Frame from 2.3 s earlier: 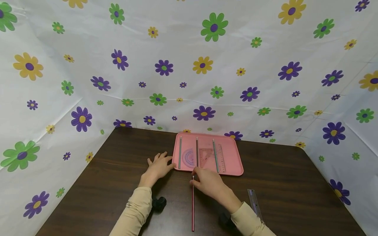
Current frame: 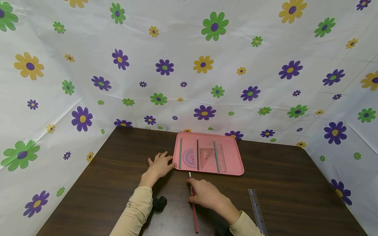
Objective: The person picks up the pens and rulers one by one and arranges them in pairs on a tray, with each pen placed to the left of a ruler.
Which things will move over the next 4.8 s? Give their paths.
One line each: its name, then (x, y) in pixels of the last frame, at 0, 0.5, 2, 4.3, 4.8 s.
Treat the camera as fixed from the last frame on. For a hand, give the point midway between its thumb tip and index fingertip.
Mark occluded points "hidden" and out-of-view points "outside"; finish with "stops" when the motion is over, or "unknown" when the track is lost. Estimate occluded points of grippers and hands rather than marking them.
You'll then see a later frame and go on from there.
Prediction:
red pencil: (193, 202) (197, 195) (216, 170) (226, 157) (225, 157)
right hand: (190, 193) (194, 185) (215, 163) (228, 155) (230, 157)

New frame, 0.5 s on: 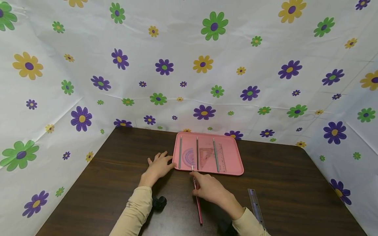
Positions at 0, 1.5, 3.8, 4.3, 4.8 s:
red pencil: (197, 195) (216, 169) (225, 157) stops
right hand: (194, 184) (215, 162) (228, 154) (229, 157) (234, 163)

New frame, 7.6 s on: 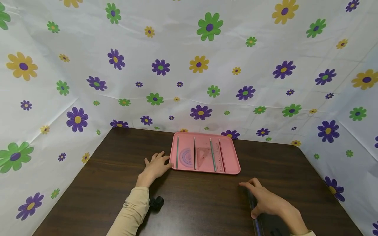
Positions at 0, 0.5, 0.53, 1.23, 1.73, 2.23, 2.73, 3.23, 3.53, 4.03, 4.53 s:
clear straight ruler: (254, 211) (254, 208) (253, 208) (251, 199) (248, 182) (241, 169) (238, 163) (233, 158) (231, 157) (230, 158) hidden
right hand: (248, 201) (247, 193) (247, 193) (247, 189) (247, 172) (242, 158) (239, 153) (237, 149) (235, 149) (233, 151) unknown

